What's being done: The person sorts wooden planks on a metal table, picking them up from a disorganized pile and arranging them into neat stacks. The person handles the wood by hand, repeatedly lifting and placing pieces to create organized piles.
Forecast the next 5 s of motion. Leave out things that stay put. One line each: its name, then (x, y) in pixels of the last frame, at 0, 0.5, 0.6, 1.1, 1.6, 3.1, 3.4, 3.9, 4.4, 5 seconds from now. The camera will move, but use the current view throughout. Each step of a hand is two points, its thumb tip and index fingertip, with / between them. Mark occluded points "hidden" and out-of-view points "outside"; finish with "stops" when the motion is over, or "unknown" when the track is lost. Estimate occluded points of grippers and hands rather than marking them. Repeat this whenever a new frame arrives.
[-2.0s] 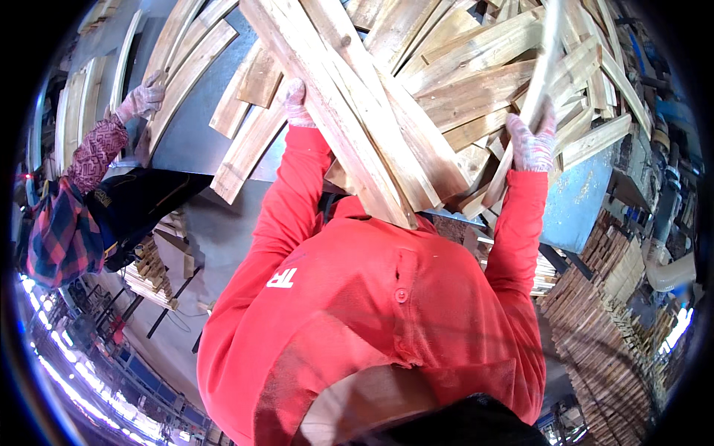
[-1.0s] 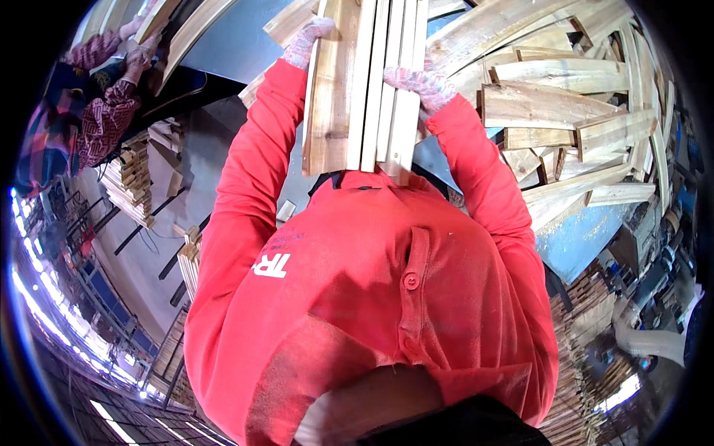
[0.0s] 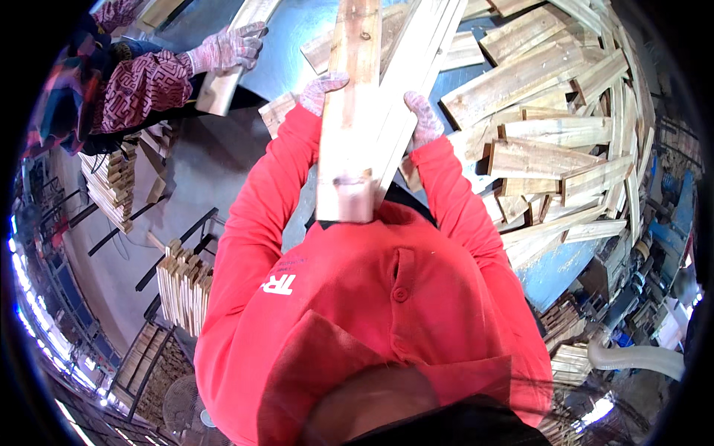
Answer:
bundle of pale planks: (413, 78) (314, 31) (286, 40) (278, 28) (280, 28) hidden (298, 28) (256, 13) stops
brown knotty plank: (351, 106) (263, 37) (242, 52) (229, 59) (179, 220) hidden hidden hidden hidden hidden
dark-streaked pale plank: hidden (379, 79) (379, 79) (379, 79) (379, 79) (379, 79) (379, 79) (368, 77) (388, 106) (396, 114)
wide tan plank: hidden (424, 22) (424, 22) (424, 22) (424, 22) (424, 22) (424, 22) (424, 22) (424, 22) (428, 37)
left hand: (342, 77)/(360, 69) (271, 21)/(279, 25) (242, 40)/(249, 37) (223, 75)/(227, 74) (203, 283)/(217, 259) (107, 182)/(106, 176) (182, 114)/(178, 75) (220, 80)/(204, 43) (406, 53)/(389, 5) (414, 66)/(400, 20)
right hand: (410, 94)/(396, 75) (306, 18)/(308, 35) (269, 32)/(299, 41) (309, 81)/(319, 60) (262, 60)/(296, 37) (381, 122)/(377, 126) (284, 112)/(298, 95) (334, 123)/(309, 71) (324, 174)/(323, 138) (464, 103)/(496, 111)

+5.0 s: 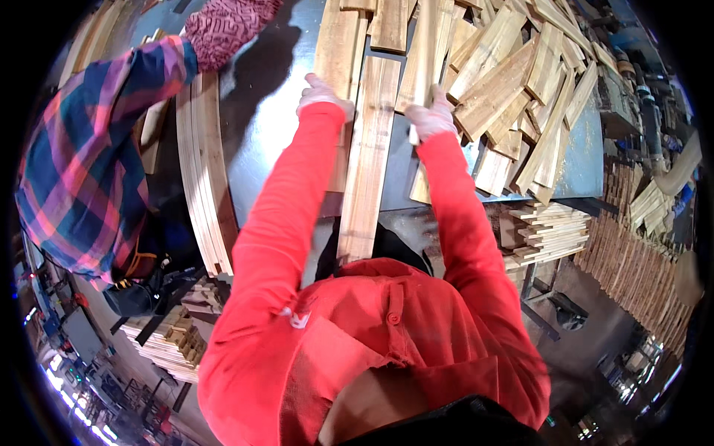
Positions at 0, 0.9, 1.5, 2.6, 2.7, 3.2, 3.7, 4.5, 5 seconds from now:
bundle of pale planks: (202, 167) (202, 167) (202, 167) (202, 167) (202, 167) (225, 189) (215, 172) stops
dark-streaked pale plank: (368, 156) (362, 154) (296, 156) hidden hidden hidden hidden hidden hidden
wide tan plank: (337, 78) (256, 155) (277, 157) (275, 173) (281, 176) (249, 181) hidden hidden hidden
long tan plank: (427, 61) (274, 155) hidden hidden hidden hidden hidden hidden hidden
pink-grained plank: hidden (329, 121) (339, 100) (287, 161) (298, 163) (266, 166) hidden hidden hidden
small bunch of yellowish planks: hidden hidden hidden hidden hidden hidden (288, 148) (201, 226) (238, 169)
light wooden plank: hidden hidden hidden hidden hidden hidden hidden (256, 135) (381, 103)
left hand: (348, 109)/(306, 83) (276, 201)/(261, 191) (310, 208)/(286, 197) (276, 193)/(276, 209) (256, 198)/(246, 193) (241, 205)/(201, 202) (321, 210)/(281, 185) (277, 321)/(255, 279) (278, 274)/(258, 237)
right hand: (408, 104)/(435, 87) (345, 223)/(375, 195) (318, 141)/(359, 110) (282, 192)/(299, 158) (298, 175)/(313, 156) (253, 209)/(274, 159) (307, 192)/(300, 161) (261, 194)/(269, 152) (503, 120)/(488, 102)

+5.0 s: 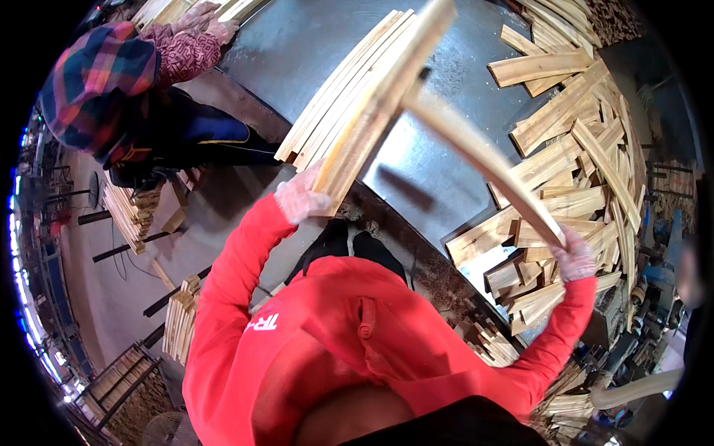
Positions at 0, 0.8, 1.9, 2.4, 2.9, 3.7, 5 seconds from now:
small bunch of yellowish planks: (379, 106) (374, 180) (124, 206) hidden hidden hidden hidden
golden wooden plank: hidden hidden hidden (436, 102) (479, 130) (460, 93) (441, 124)
left hand: (324, 201)/(333, 162) (298, 246)/(293, 218) (138, 210)/(139, 215) (188, 223)/(191, 217) (412, 201)/(410, 204) (445, 146)/(442, 147) (375, 125)/(350, 104)
right hand: (551, 242)/(551, 225) (489, 156)/(507, 142) (296, 207)/(307, 201) (352, 227)/(360, 215) (446, 197)/(462, 184) (469, 104)/(481, 87) (431, 142)/(435, 150)

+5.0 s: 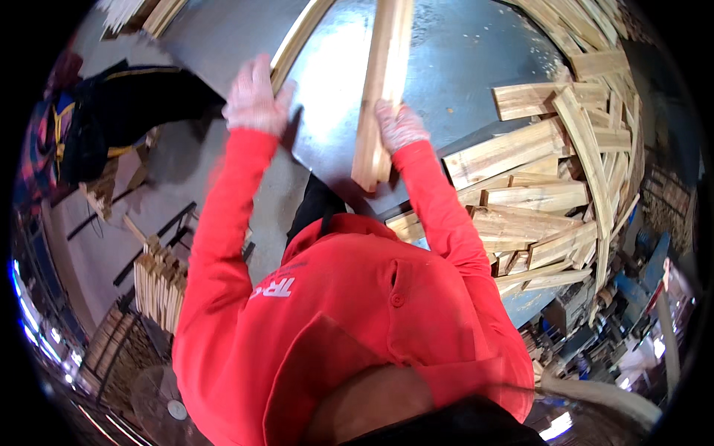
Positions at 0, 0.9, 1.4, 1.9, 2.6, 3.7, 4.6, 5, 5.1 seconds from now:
golden wooden plank: (379, 89) (396, 68) (388, 112) hidden hidden hidden hidden hidden hidden
stack of pale planks: (394, 84) (393, 79) (391, 104) (396, 72) (389, 69) (401, 76) (387, 49) (377, 49) (381, 37)
brown-striped plank: (299, 39) (309, 58) (309, 58) (309, 58) (309, 58) (281, 27) (339, 0) stops
smooth tan plank: hidden (522, 75) (406, 121) (401, 82) hidden hidden hidden hidden hidden
wide knotty plank: hidden hidden hidden (508, 147) (471, 130) (295, 30) (351, 4) stops
light wooden plank: hidden hidden hidden hidden hidden hidden (601, 136) (509, 101) (464, 62)
left hand: (298, 90)/(270, 66) (372, 137)/(360, 118) (392, 126)/(356, 97) (381, 137)/(344, 87) (367, 138)/(332, 91) (249, 90)/(239, 78) (380, 132)/(355, 84) (390, 114)/(350, 69) (387, 119)/(356, 67)
right hand: (376, 103)/(385, 110) (542, 146)/(541, 121) (397, 129)/(404, 116) (535, 135)/(563, 152) (480, 140)/(481, 117) (315, 13)/(299, 11) (577, 135)/(599, 118) (516, 24)/(497, 28) (458, 9)/(451, 22)

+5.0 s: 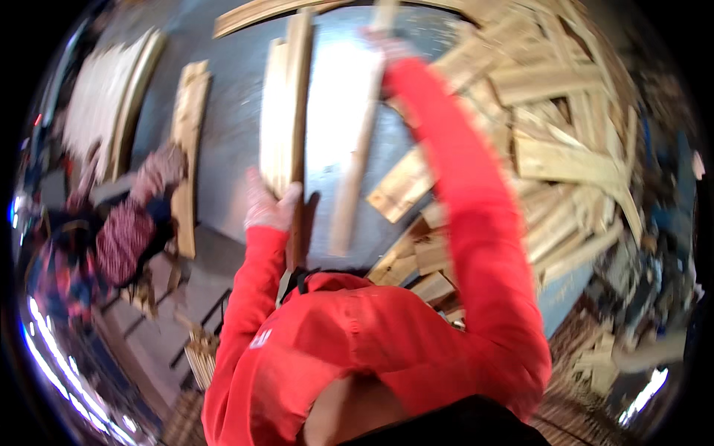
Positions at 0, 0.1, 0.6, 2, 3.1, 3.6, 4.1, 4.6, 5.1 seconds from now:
stack of pale planks: (283, 128) (282, 115) (272, 137) (272, 137) (272, 137) (267, 163) (265, 159) (244, 156) (201, 168)
light wooden plank: (364, 128) (319, 114) (295, 119) hidden hidden hidden hidden hidden hidden
small bunch of pale planks: hidden hidden hidden (373, 141) (368, 169) (356, 166) (284, 160) hidden hidden
yellowish knotty plank: hidden hidden hidden hidden hidden hidden hidden (305, 156) (325, 231)
left hand: (299, 188)/(255, 166) (300, 193)/(256, 164) (363, 151)/(343, 117) (351, 215)/(318, 184) (341, 235)/(306, 195) (298, 225)/(266, 186) (237, 176)/(233, 168) (258, 198)/(221, 164) (299, 225)/(315, 185)
right hand: (364, 32)/(364, 46) (313, 57)/(328, 67) (518, 88)/(533, 102) (373, 207)/(394, 176) (346, 188)/(395, 160) (334, 189)/(383, 159) (258, 197)/(304, 159) (292, 200)/(300, 174) (431, 332)/(412, 281)

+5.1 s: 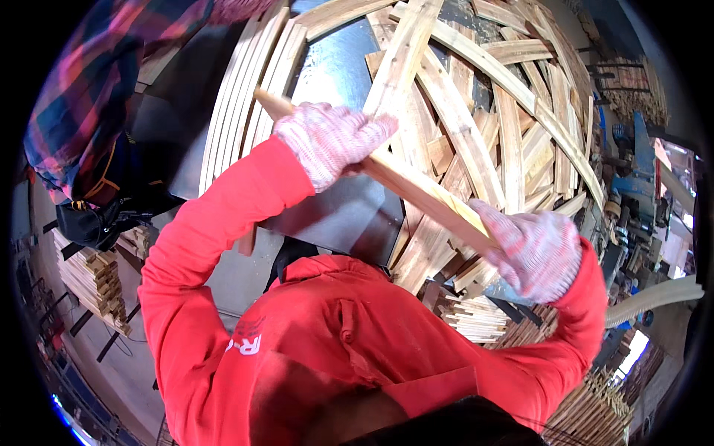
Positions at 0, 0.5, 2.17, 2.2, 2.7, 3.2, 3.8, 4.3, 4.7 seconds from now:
stack of pale planks: (245, 106) (245, 106) (242, 108) (244, 107) (222, 125) (249, 104) stops
yellowish knotty plank: (385, 169) (189, 148) (161, 141) (161, 141) (161, 141) (161, 141) hidden hidden hidden
broad pinkish plank: hidden hidden (438, 46) (438, 46) (438, 46) (414, 127) hidden hidden hidden
long pale plank: hidden hidden outside outside (393, 30) (414, 91) (414, 91) (414, 91) hidden
broad tan plank: hidden hidden hidden hidden (531, 127) (531, 127) (461, 139) (460, 137) (444, 143)
light wooden plank: hidden hidden hidden hidden hidden hidden hidden (517, 105) (431, 134)
left hand: (346, 172)/(374, 129) (188, 244)/(172, 235) (244, 150)/(193, 141) (244, 149)/(192, 139) (221, 154)/(178, 142) (394, 143)/(391, 140) (429, 129)/(424, 137) (424, 128)/(425, 137) (421, 140)/(413, 135)
right hand: (493, 246)/(479, 198) (334, 101)/(376, 68) (325, 99)/(334, 77) (357, 60)/(371, 41) (418, 62)/(435, 51) (465, 131)/(487, 136) (464, 124)/(466, 103) (517, 131)/(518, 123) (551, 152)/(568, 134)

